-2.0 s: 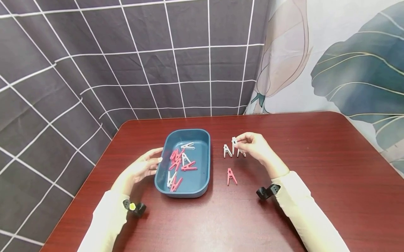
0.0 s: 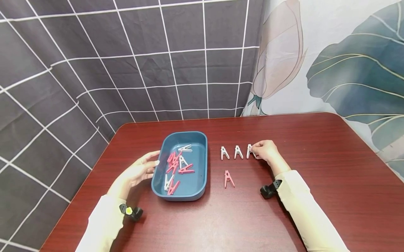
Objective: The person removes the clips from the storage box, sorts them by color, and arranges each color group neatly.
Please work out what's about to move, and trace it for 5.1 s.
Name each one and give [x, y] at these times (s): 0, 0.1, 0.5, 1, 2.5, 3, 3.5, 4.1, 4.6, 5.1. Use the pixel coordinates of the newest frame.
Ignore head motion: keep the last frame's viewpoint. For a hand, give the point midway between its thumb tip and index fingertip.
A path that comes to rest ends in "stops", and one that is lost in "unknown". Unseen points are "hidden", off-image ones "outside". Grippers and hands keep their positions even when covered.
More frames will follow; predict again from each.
right hand: [255, 150] [255, 150] [256, 149] [252, 142] [175, 171] [167, 185] [168, 187] [175, 184] [175, 183] [178, 184]

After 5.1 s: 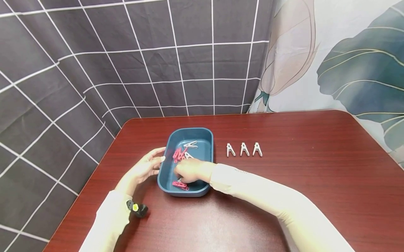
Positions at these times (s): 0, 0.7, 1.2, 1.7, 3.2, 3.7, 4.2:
white clothespin: [180, 179] [182, 176] [183, 167] [193, 148] [239, 141] [254, 141] [263, 145]
right hand: [184, 181] [185, 178] [184, 167] [195, 150] [242, 139] [257, 139] [266, 142]

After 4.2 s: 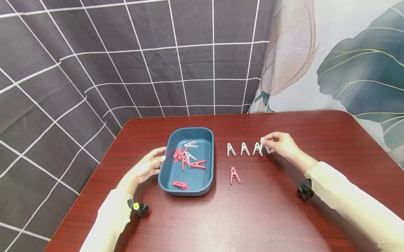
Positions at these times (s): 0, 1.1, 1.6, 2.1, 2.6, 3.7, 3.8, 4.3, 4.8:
white clothespin: [263, 144] [270, 146] stops
right hand: [266, 142] [273, 145] [273, 146] [264, 139] [239, 138] [188, 174] [186, 175] [180, 185] [183, 187]

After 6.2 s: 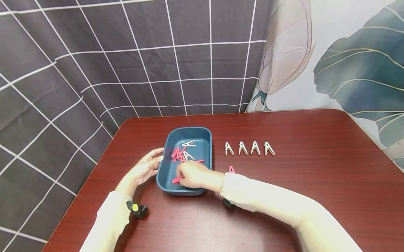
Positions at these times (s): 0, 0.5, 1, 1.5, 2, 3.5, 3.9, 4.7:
pink clothespin: [178, 180] [185, 172] [194, 167] [206, 166] [217, 163] [246, 171] stops
right hand: [184, 182] [190, 174] [198, 170] [210, 169] [221, 167] [248, 172] [250, 174] [251, 174]

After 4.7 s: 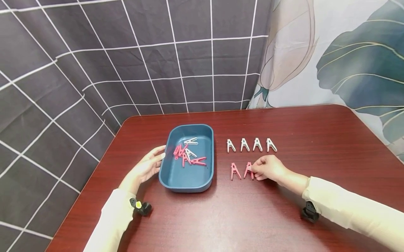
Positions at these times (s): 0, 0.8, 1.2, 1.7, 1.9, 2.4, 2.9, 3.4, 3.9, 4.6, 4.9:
right hand: [253, 171] [246, 152] [230, 143] [213, 138] [207, 140] [200, 146] [195, 154] [198, 160] [199, 162] [201, 165] [202, 164]

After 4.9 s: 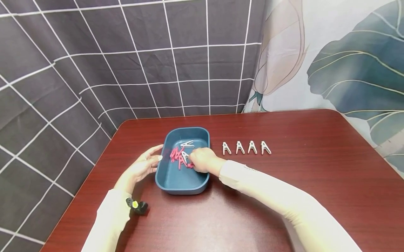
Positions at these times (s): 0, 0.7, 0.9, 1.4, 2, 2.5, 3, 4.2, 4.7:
pink clothespin: [191, 165] [190, 160] [190, 159] [190, 155] [189, 151] [189, 150] [191, 153] [222, 155] [238, 158]
right hand: [198, 166] [194, 161] [193, 161] [189, 158] [189, 153] [190, 151] [194, 152] [227, 153] [242, 157]

